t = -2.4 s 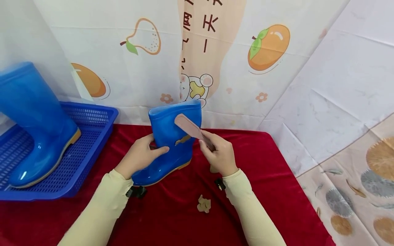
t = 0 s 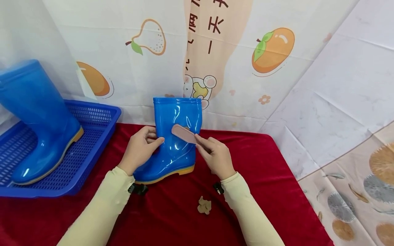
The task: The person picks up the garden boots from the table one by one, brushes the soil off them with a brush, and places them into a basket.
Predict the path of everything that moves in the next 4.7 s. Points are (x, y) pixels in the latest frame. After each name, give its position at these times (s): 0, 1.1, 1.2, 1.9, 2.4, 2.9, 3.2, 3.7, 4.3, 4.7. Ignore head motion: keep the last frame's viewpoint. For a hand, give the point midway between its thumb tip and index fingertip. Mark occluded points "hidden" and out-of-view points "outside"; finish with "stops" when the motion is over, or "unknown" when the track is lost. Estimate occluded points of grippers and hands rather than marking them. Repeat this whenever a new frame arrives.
pink brush: (193, 139) (194, 139) (196, 140) (191, 139) (198, 137) (192, 139) (198, 138) (201, 137) (201, 137) (207, 136)
right hand: (194, 141) (195, 141) (196, 142) (191, 142) (198, 140) (193, 142) (198, 141) (201, 140) (201, 140) (208, 138)

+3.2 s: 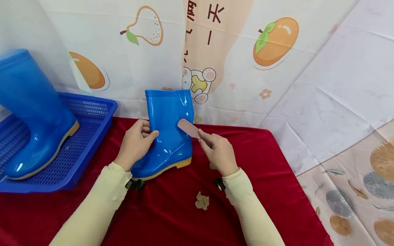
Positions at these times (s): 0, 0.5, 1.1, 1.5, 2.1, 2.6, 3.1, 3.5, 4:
blue rubber boot: (167, 136) (168, 135) (167, 136) (165, 135) (170, 138) (170, 139) (170, 140) (174, 138) (156, 119)
pink brush: (197, 133) (199, 133) (199, 133) (206, 131) (205, 121) (205, 122) (205, 122) (210, 120) (219, 117)
left hand: (151, 128) (151, 128) (152, 128) (149, 127) (155, 131) (156, 132) (156, 131) (158, 130) (134, 116)
right hand: (197, 136) (199, 135) (200, 136) (207, 133) (207, 138) (208, 139) (210, 140) (212, 137) (222, 136)

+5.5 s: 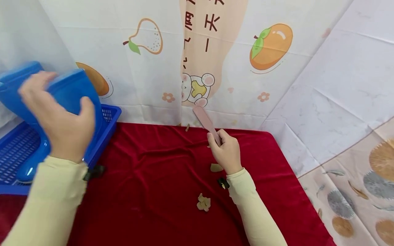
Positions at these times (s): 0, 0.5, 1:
left hand: (67, 85) (152, 119) (157, 125)

